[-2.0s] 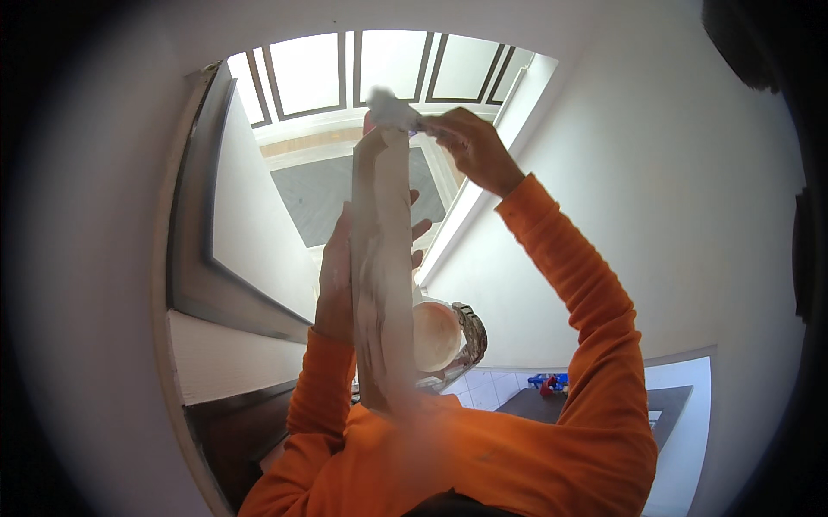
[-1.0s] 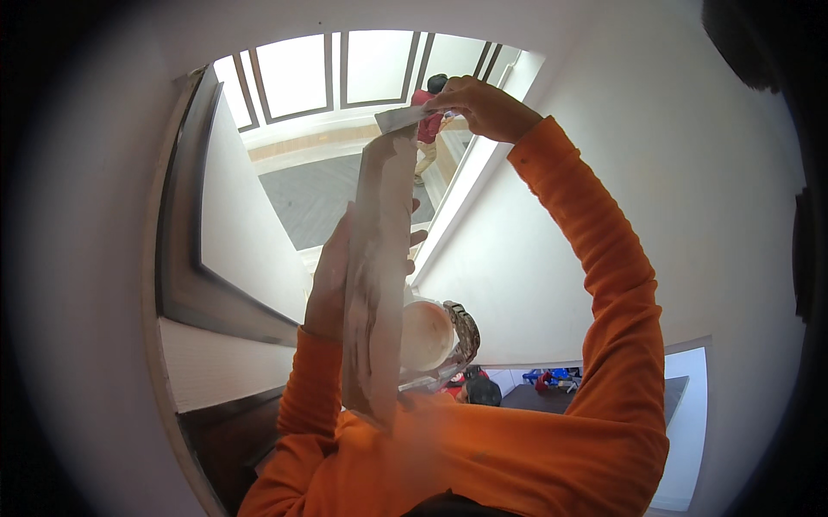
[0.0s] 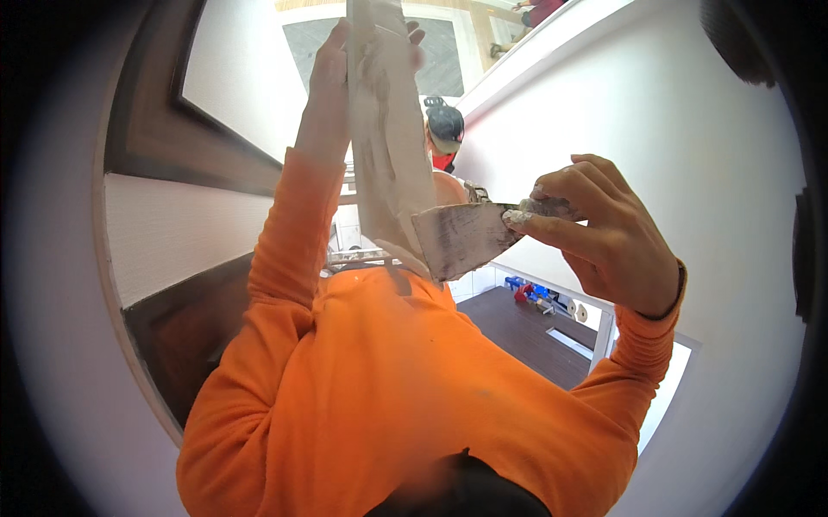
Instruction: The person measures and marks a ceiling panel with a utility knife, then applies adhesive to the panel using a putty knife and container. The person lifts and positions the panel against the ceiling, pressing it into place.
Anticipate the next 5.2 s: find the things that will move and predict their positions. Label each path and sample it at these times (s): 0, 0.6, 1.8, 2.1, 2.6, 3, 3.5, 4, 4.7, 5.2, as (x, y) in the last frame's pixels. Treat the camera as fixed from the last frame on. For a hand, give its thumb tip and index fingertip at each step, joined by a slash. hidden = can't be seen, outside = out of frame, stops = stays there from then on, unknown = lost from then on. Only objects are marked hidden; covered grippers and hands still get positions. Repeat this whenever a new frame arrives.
long narrow white ceiling panel: (388, 110) (398, 114) (433, 175) (437, 168) (444, 158) (449, 148) (443, 135) (455, 128) (445, 124) (443, 115)
metal putty knife: (492, 229) (494, 216) (470, 228) (476, 193) (522, 106) (547, 42) (565, 8) (583, 5) (581, 12) (596, 34)
left hand: (353, 19)/(404, 19) (345, 24)/(392, 23) (445, 64)/(493, 65) (457, 68)/(496, 58) (491, 69)/(518, 55) (465, 36)/(521, 61) (450, 34)/(510, 60) (464, 34)/(517, 63) (451, 32)/(507, 57) (444, 31)/(495, 51)
right hand: (554, 237)/(522, 221) (554, 257)/(534, 231) (508, 224)/(494, 232) (522, 177)/(504, 185) (567, 96)/(547, 100) (592, 39)/(574, 36) (610, 13)/(588, 7) (616, 17)/(602, 6) (607, 35)/(602, 19) (616, 59)/(613, 44)

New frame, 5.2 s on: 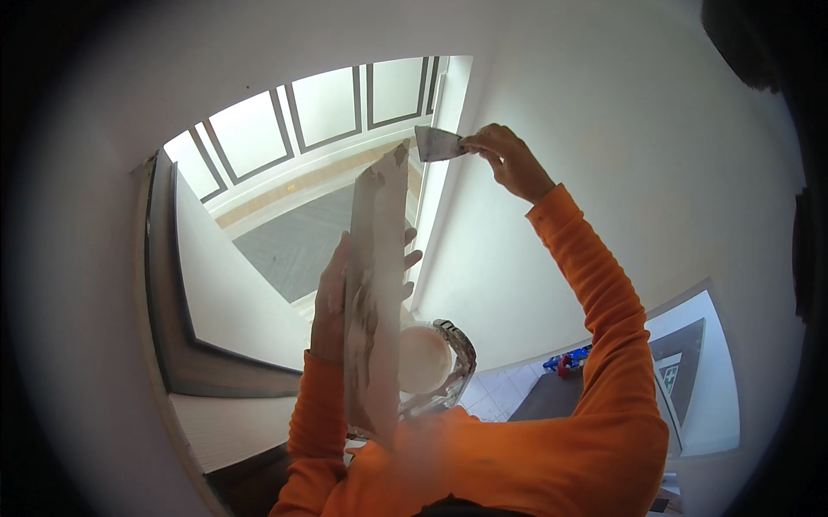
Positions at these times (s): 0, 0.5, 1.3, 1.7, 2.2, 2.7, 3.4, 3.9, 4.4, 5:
long narrow white ceiling panel: (375, 291) (378, 297) (374, 289) (376, 289) (344, 289) (358, 280) (364, 280) (375, 259) (449, 224) (653, 92)
metal putty knife: (450, 145) (429, 149) (454, 144) (426, 170) (450, 328) (446, 379) hidden hidden hidden hidden
left hand: (343, 234)/(387, 222) (346, 233)/(393, 222) (340, 236)/(387, 223) (343, 222)/(395, 209) (293, 212)/(328, 184) (307, 216)/(335, 188) (310, 214)/(340, 187) (323, 201)/(352, 177) (380, 169)/(407, 144) outside
right hand: (476, 151)/(465, 143) (471, 134)/(446, 137) (483, 150)/(468, 142) (451, 188)/(439, 171) (474, 343)/(458, 331) (440, 383)/(438, 373) (421, 389)/(419, 371) (422, 387)/(418, 370) (455, 312)/(492, 275) (692, 159)/(715, 167)

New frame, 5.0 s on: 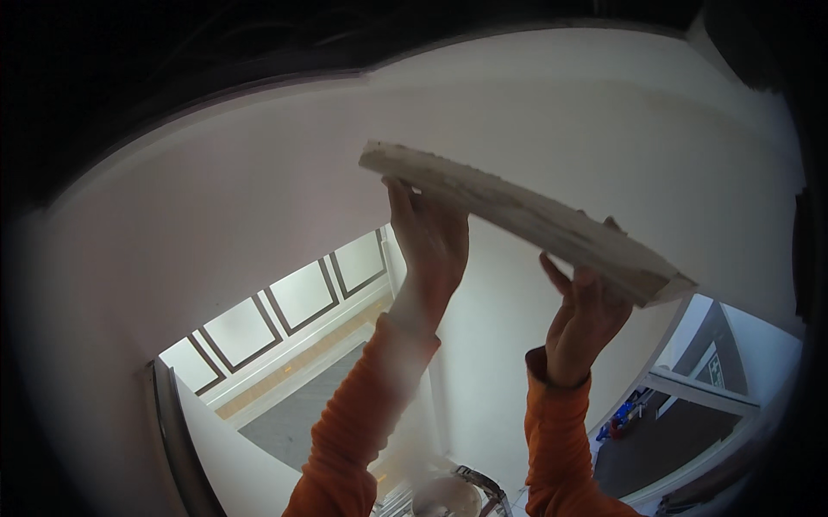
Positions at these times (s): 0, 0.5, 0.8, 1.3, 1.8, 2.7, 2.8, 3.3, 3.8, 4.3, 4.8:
long narrow white ceiling panel: (524, 216) (561, 105) (558, 88) (547, 78) (536, 61) (507, 48) (505, 48) (496, 43) (493, 37) (497, 36) (504, 43)
left hand: (390, 171)/(417, 147) (411, 80)/(416, 92) (397, 75)/(418, 83) (381, 73)/(410, 81) (370, 76)/(407, 69) (349, 79)/(385, 73) stops
right hand: (583, 256)/(620, 228) (637, 119)/(654, 129) (619, 85)/(642, 103) (599, 68)/(622, 84) (587, 57)/(614, 61) (545, 33)/(618, 43) (543, 33)/(617, 43) (539, 27)/(623, 44) (555, 18)/(630, 45) (557, 20)/(629, 49) (555, 21)/(604, 36)

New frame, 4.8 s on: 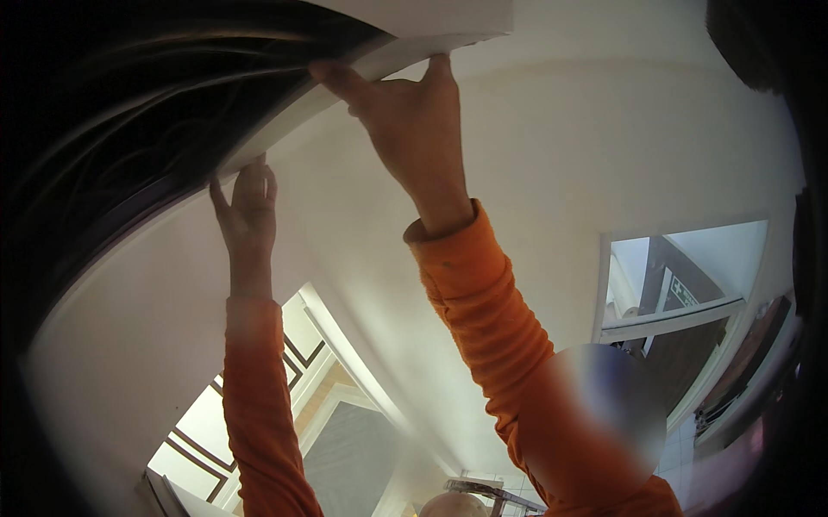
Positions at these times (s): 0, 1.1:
long narrow white ceiling panel: (317, 97) (261, 131)
left hand: (207, 175)/(245, 153) (246, 158)/(234, 133)
right hand: (318, 71)/(394, 50) (284, 85)/(339, 61)

